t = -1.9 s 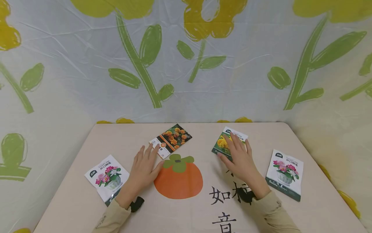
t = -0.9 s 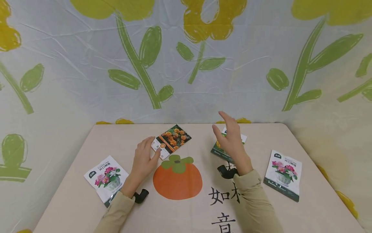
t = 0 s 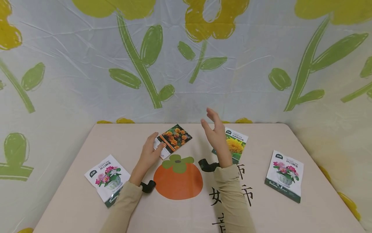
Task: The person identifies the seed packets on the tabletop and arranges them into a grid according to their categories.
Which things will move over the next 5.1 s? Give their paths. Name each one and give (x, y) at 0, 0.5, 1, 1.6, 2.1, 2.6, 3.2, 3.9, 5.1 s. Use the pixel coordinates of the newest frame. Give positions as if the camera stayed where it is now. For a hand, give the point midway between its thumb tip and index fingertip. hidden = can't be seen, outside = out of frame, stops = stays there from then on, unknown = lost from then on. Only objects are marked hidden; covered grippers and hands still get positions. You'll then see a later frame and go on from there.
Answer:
left hand: (166, 138) (165, 136) (166, 139) (169, 142) (170, 143) (171, 145) (173, 148) (176, 151) (179, 153)
right hand: (210, 114) (202, 124) (195, 135) (191, 140) (189, 141) unknown

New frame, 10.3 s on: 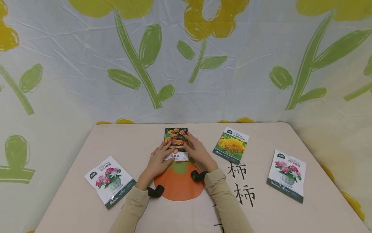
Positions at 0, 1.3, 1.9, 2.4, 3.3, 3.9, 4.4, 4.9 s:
yellow flower seed packet: (231, 146) (231, 146) (231, 145) (231, 145) (229, 144) (227, 144) (225, 143) (222, 144)
right hand: (191, 140) (233, 126) (235, 138) (232, 142) unknown

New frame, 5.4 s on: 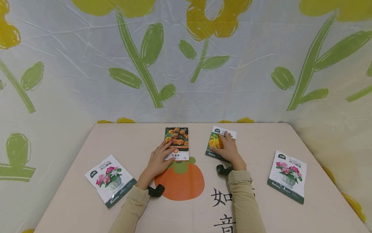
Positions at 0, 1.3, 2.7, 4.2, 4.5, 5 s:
yellow flower seed packet: (221, 144) (214, 144) (210, 144) hidden hidden (206, 144)
right hand: (222, 141) (214, 142) (210, 143) unknown

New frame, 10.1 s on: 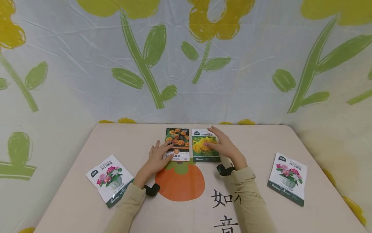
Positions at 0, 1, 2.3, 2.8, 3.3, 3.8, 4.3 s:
pink flower seed packet: (111, 180) (111, 180) (112, 181) (117, 186) stops
left hand: (179, 150) (126, 165) (123, 178) (128, 184) (130, 186) stops
right hand: (213, 136) (271, 157) (289, 175) stops

